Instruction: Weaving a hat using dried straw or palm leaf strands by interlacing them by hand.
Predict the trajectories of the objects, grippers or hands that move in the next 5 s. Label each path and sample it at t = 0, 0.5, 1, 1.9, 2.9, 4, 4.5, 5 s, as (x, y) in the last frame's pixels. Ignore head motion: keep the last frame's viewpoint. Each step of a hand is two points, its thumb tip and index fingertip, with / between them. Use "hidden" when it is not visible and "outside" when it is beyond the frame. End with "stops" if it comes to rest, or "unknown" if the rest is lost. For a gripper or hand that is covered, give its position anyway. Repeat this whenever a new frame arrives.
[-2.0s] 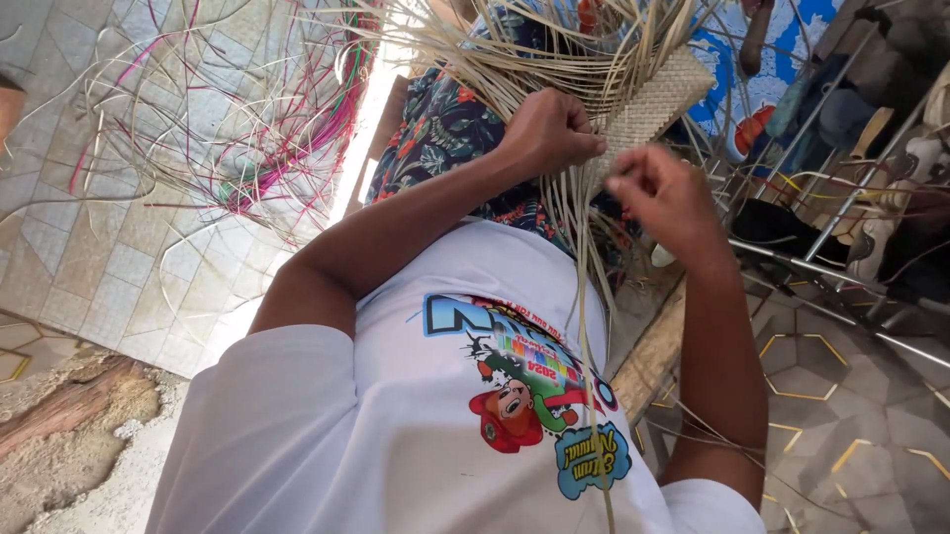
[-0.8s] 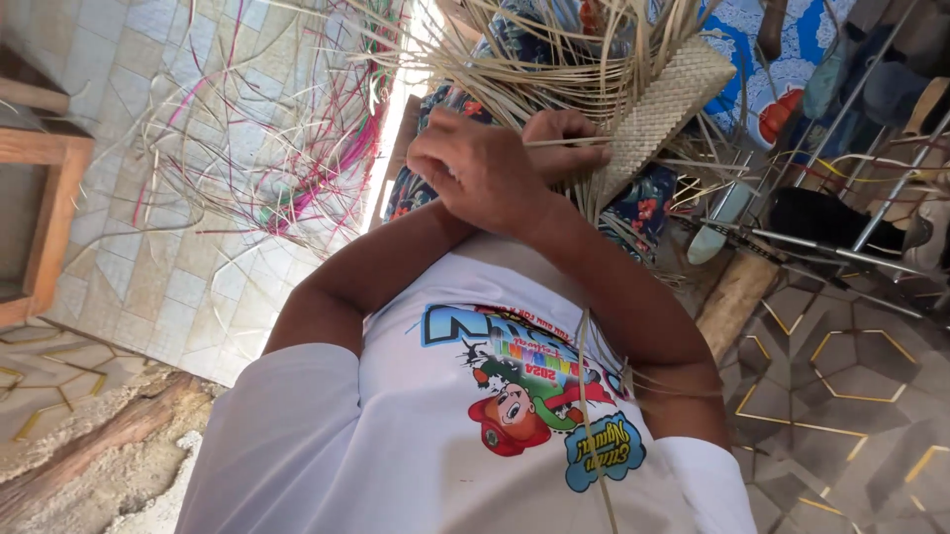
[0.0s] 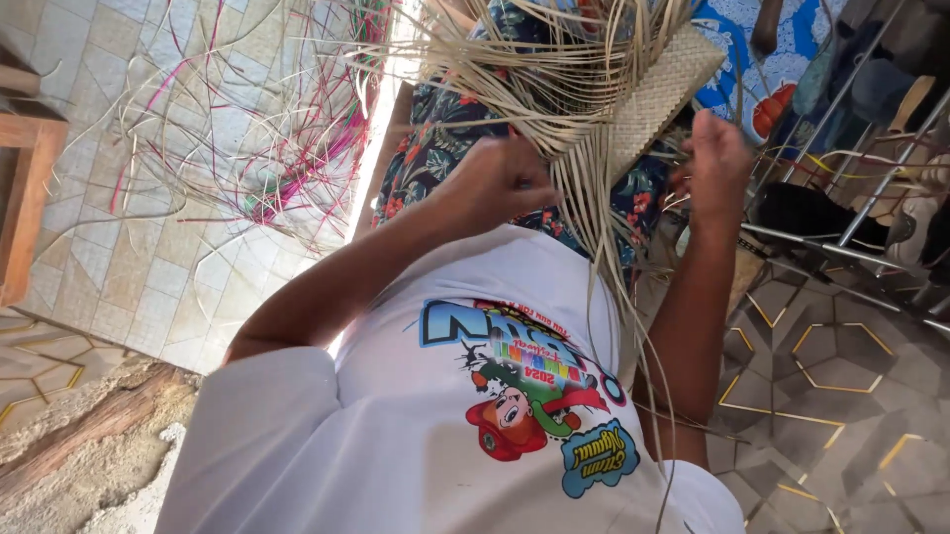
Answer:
partly woven straw hat with loose strands: (631, 101) (633, 104) (633, 91) (608, 77) (610, 85) (603, 90) (604, 90) (610, 81)
left hand: (563, 195)/(540, 207) (587, 125)/(581, 135) (579, 115)/(578, 125) (575, 113)/(575, 126) (578, 127)/(567, 144) (579, 133)/(577, 135) (575, 127)/(583, 134) (580, 122)/(580, 132)
right hand: (706, 113)/(694, 122) (637, 131)/(644, 126) (642, 121)/(664, 91) (584, 117)/(607, 132) (590, 122)/(588, 144) (563, 161)/(578, 151) (588, 157)/(587, 166) (604, 103)/(591, 125)

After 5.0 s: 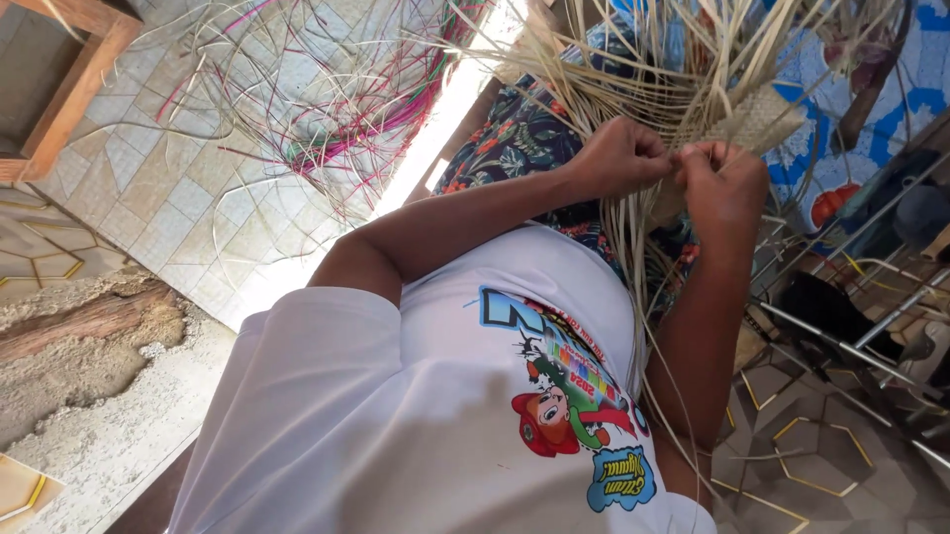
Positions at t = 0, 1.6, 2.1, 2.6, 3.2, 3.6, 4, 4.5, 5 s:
partly woven straw hat with loose strands: (705, 133) (696, 150) (693, 149) (692, 151) (703, 146) (698, 150) (705, 140) (709, 136) (721, 149)
left hand: (662, 164)/(658, 172) (665, 167)/(650, 180) (670, 172)/(645, 177) (671, 172)/(639, 179) (673, 176)/(648, 180) (672, 175)/(645, 181) (662, 175)/(649, 182) (672, 175)/(659, 185) (682, 175)/(659, 188)
right hand: (695, 152)/(677, 169) (697, 216)/(700, 220) outside/(915, 254) unknown

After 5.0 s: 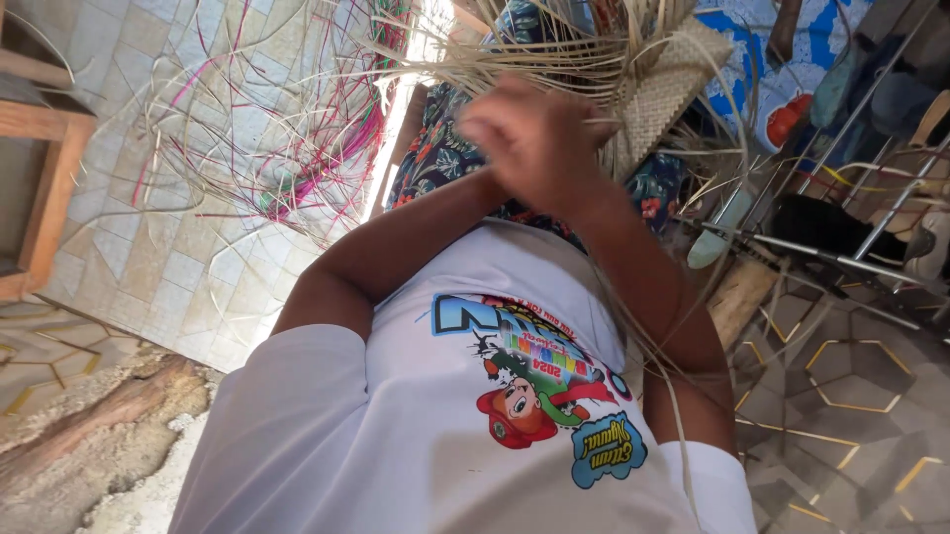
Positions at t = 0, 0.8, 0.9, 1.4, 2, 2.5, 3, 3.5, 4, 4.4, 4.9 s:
partly woven straw hat with loose strands: (635, 98) (628, 85) (622, 100) (630, 95) (648, 89) (638, 80) (629, 78) (632, 92) (634, 86) (617, 88) (627, 79)
left hand: (618, 132)/(598, 150) (582, 109)/(575, 117) (547, 95)/(536, 107) (605, 109)/(592, 124) (593, 118)/(577, 125) (587, 113)/(574, 126) (588, 116)/(574, 123) (588, 116)/(577, 133) (592, 122)/(588, 135) stops
right hand: (469, 124)/(471, 132) (574, 125)/(565, 101) (676, 103)/(657, 122) (649, 106)/(650, 121) (657, 122)/(682, 92) (626, 113)/(626, 88) (598, 121)/(605, 125) (670, 118)/(660, 159) (613, 129)/(602, 142) (625, 79)/(620, 93) (605, 99)/(606, 95)

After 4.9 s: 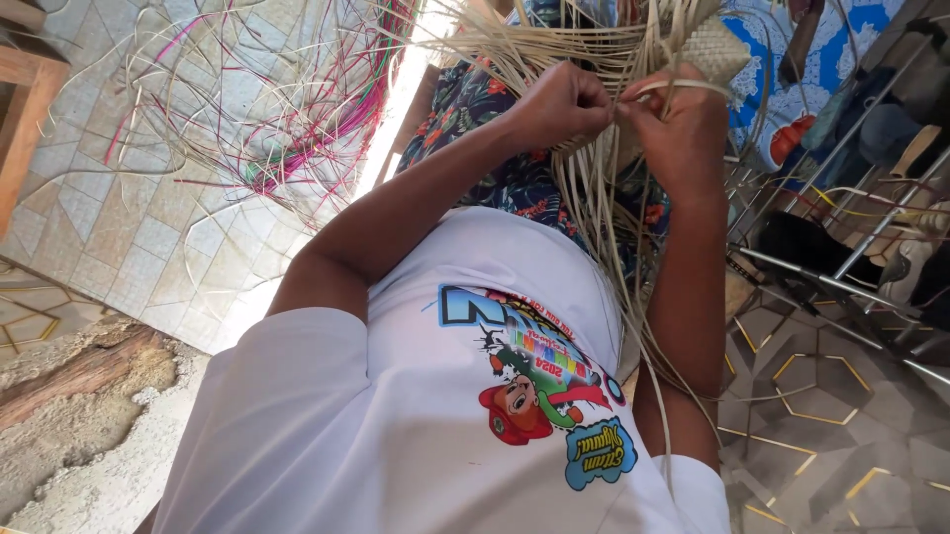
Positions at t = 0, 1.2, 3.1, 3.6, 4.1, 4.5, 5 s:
left hand: (605, 115)/(601, 129) (618, 121)/(604, 133) (613, 122)/(600, 130) (626, 124)/(595, 129) (608, 130)/(606, 134) (615, 131)/(604, 134) (617, 129)/(601, 131)
right hand: (625, 101)/(628, 97) (633, 127)/(625, 137) (634, 163)/(635, 166) (832, 156)/(803, 145) (640, 124)/(625, 109) (634, 128)/(635, 112) (641, 127)/(642, 124)

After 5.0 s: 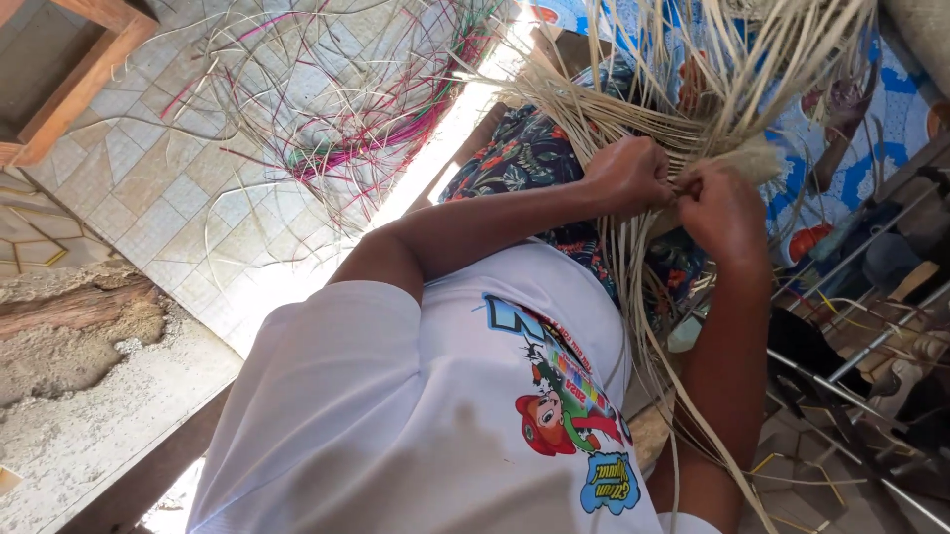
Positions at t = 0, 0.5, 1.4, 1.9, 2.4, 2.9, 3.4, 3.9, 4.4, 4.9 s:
partly woven straw hat with loose strands: (698, 163) (708, 153) (726, 175) (712, 175) (703, 167) (723, 171) (721, 163) (715, 161) (712, 170) (710, 173)
left hand: (664, 196)/(650, 194) (664, 176)/(657, 189) (671, 175)/(657, 191) (636, 197)/(621, 202) (658, 173)/(651, 179) (662, 184)/(655, 188) (662, 174)/(655, 186) (662, 172)/(661, 182) (663, 181)/(651, 189) (663, 188)/(651, 196)
right hand: (684, 199)/(686, 197) (668, 162)/(671, 166) (535, 197)/(531, 181) (716, 261)/(719, 252) (707, 185)/(702, 190) (708, 203)/(709, 194) (714, 185)/(716, 178) (677, 184)/(678, 195) (720, 215)/(700, 226) (680, 197)/(670, 210)

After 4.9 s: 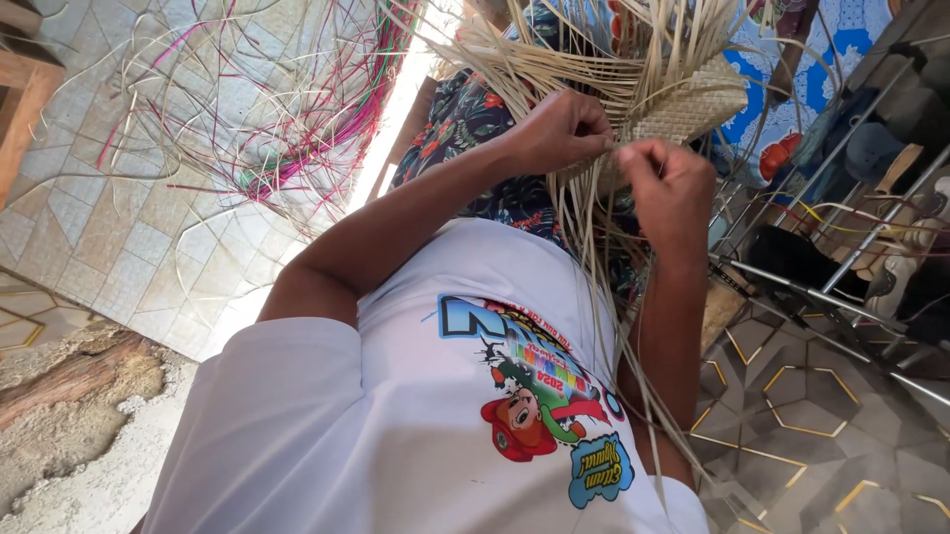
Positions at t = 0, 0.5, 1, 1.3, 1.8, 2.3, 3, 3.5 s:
partly woven straw hat with loose strands: (650, 119) (636, 114) (646, 91) (642, 107) (651, 111) (660, 95) stops
left hand: (609, 141)/(597, 153) (595, 133)/(594, 145) (599, 128)/(591, 141) (607, 133)/(603, 142) (612, 132)/(598, 150) (608, 138)/(604, 150) (615, 132)/(618, 128) (616, 138)/(605, 146)
right hand: (625, 150)/(617, 166) (657, 93)/(650, 99) (616, 96)/(627, 93) (600, 160)/(611, 166) (613, 183)/(611, 203) (635, 88)/(628, 97) (630, 128)/(635, 116) (631, 115)/(639, 112)

